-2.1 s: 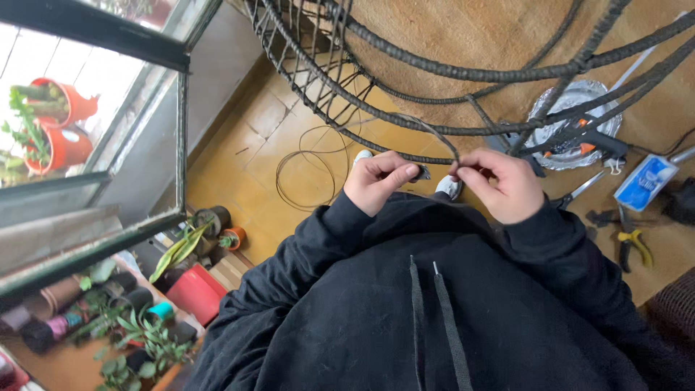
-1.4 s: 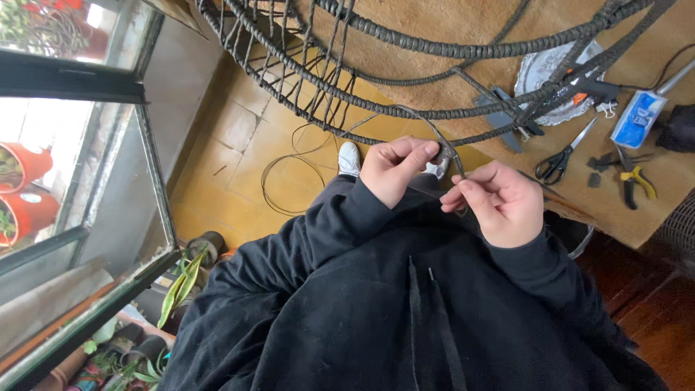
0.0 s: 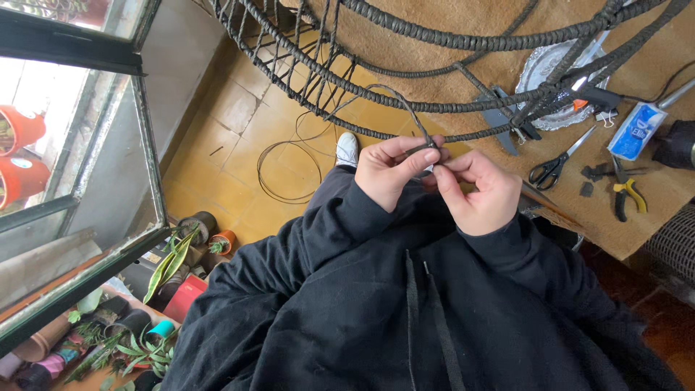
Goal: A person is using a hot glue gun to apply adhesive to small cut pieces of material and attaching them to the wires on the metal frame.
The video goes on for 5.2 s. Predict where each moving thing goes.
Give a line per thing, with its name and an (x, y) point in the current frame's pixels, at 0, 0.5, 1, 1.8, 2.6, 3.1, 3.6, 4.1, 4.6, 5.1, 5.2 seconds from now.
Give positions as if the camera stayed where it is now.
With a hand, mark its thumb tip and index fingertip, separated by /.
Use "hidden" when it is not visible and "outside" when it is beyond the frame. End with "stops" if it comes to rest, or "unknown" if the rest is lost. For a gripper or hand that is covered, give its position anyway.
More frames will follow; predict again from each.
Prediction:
long dark weaving cord: (424, 130) (418, 129) (422, 126) (451, 166) (466, 76) (399, 75) (424, 78) (427, 82) (421, 85) (425, 72) (417, 70)
small dark piece of material: (428, 148) (420, 149) (430, 146) (448, 150) (438, 127) (403, 124) (427, 119) (438, 130) (427, 124) (442, 118) (434, 119)
left hand: (440, 152)/(438, 140) (440, 151)/(436, 138) (433, 149)/(437, 138) (441, 163)/(447, 167) (421, 133)/(432, 114) (394, 103)/(410, 113) (412, 103)/(421, 111) (422, 106)/(430, 111) (415, 106)/(418, 116) (428, 103)/(432, 105) (417, 105)/(425, 102)
right hand: (430, 166)/(437, 167) (427, 168)/(429, 168) (435, 167)/(432, 173) (455, 174)/(449, 186) (437, 92)/(464, 65) (397, 53)/(418, 25) (420, 117)/(433, 131) (492, 101)/(472, 123) (554, 173)/(557, 184) (535, 166)/(553, 169) (538, 176)/(553, 188)

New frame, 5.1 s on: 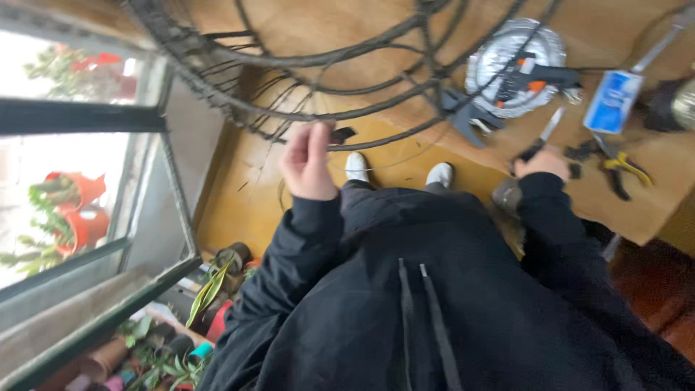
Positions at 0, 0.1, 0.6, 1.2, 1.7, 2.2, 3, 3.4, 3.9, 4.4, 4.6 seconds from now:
black-handled scissors: (540, 143) (536, 159) (356, 190) (331, 175) (372, 166) (492, 153) outside stops
black hot glue gun: (538, 76) (538, 76) (538, 76) (538, 76) (538, 76) (538, 76) (512, 77) (535, 61) (558, 107) (408, 88) (405, 84)
long dark weaving cord: (313, 100) (310, 99) (317, 99) (311, 99) (305, 99) (329, 98) (329, 97) (339, 97) (315, 89) stops
small dark piece of material: (341, 135) (337, 136) (334, 141) (323, 138) (312, 140) (339, 140) (344, 126) (352, 124) (336, 128) (327, 129) (327, 126)
left hand: (323, 124)/(330, 125) (317, 127)/(326, 124) (318, 120)/(326, 122) (310, 117)/(320, 123) (301, 119)/(310, 132) (329, 122)/(335, 126) (332, 120)/(337, 119) (341, 116)/(344, 114) (320, 114)/(332, 112) (310, 111)/(325, 110) (310, 107)/(327, 108)
right hand: (517, 162)/(540, 162) (519, 172)/(541, 182) (350, 233)/(363, 190) (334, 204)/(346, 181) (365, 207)/(384, 171) (501, 182)/(513, 165) (531, 87)/(533, 63) (536, 88)/(560, 63) (588, 114)/(580, 106) (424, 97)/(446, 72) (428, 91)/(437, 63)

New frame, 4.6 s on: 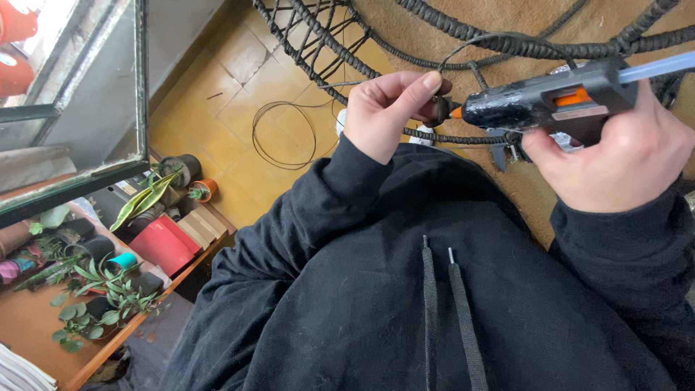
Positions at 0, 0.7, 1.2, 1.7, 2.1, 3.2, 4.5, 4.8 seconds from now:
black hot glue gun: (552, 103) (547, 97) (545, 88) (670, 178) (580, 111) (594, 115) stops
long dark weaving cord: (447, 56) (447, 55) (446, 57) (447, 53) (433, 54) (432, 53) (455, 63) (447, 69)
small dark piece of material: (439, 110) (438, 108) (440, 108) (435, 108) (429, 111) (433, 109) (428, 97) (426, 109)
left hand: (435, 79)/(445, 86) (434, 77)/(446, 84) (432, 79)/(445, 86) (431, 81)/(439, 92) (420, 81)/(425, 93) (419, 86)/(417, 88) (430, 82)/(427, 88) (422, 85)/(421, 90)
right hand: (553, 116)/(590, 94) (558, 114)/(591, 99) (553, 105)/(589, 98) (648, 196)/(643, 174) (589, 126)/(601, 117) (428, 124)/(442, 92) (445, 124)/(446, 94) (427, 127)/(436, 96)

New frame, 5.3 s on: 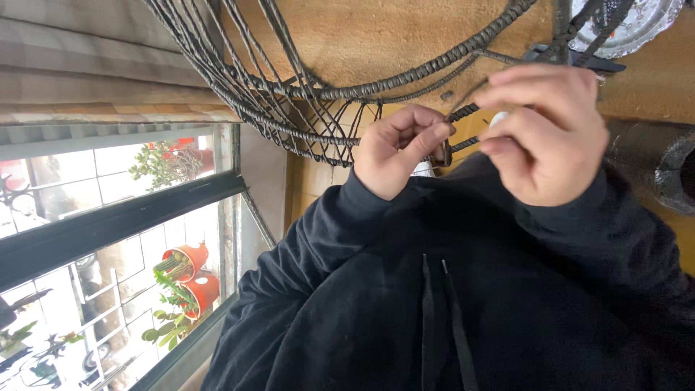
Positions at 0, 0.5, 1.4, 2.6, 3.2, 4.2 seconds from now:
long dark weaving cord: (465, 98) (459, 144) (489, 134) (445, 155) (439, 143) (441, 165)
left hand: (444, 128)/(445, 134) (468, 161)/(461, 134) (457, 173)/(461, 153) (426, 169)/(439, 173) (465, 157)/(460, 178) (461, 186)/(471, 178)
right hand: (482, 138)/(483, 127) (479, 107)/(494, 84) (493, 141)/(494, 117) (498, 151)/(491, 132) (480, 167)/(479, 161) (481, 197)/(469, 222)

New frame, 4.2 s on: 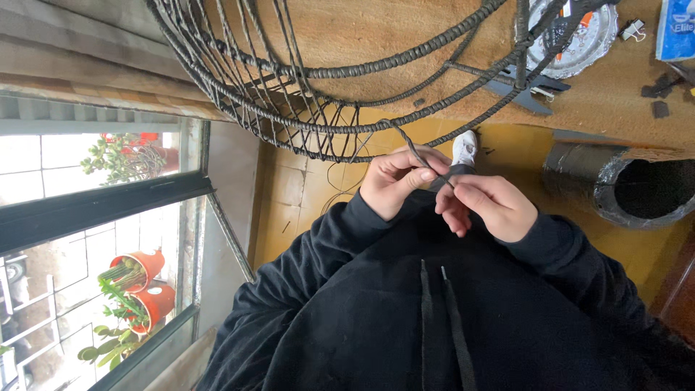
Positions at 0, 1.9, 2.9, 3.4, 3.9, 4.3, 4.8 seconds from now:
long dark weaving cord: (418, 155) (395, 79) (382, 62) (378, 68) (317, 29) (342, 9) (337, 66)
left hand: (437, 174)/(445, 168) (361, 163)/(360, 161) (351, 153)/(347, 147) (342, 153)/(342, 150) (313, 56)/(320, 60) (326, 42)/(332, 30) (314, 5)/(317, 38)

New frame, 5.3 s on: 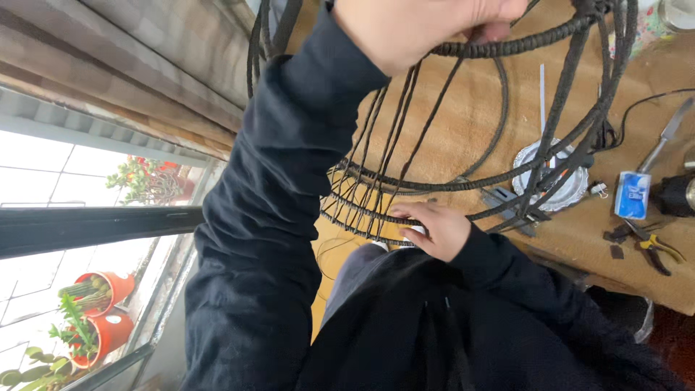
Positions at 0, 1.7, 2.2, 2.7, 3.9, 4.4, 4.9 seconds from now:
long dark weaving cord: (434, 109) (435, 100) (422, 125) (391, 162) (385, 215) (428, 201) (418, 163)
left hand: outside/(469, 33) (419, 111)/(417, 95) (432, 92)/(429, 85) (364, 204)/(395, 216) (390, 274)/(408, 261) (412, 273)/(422, 263) (393, 167)/(418, 178)
right hand: (402, 230)/(396, 211) (441, 67)/(452, 51) unknown

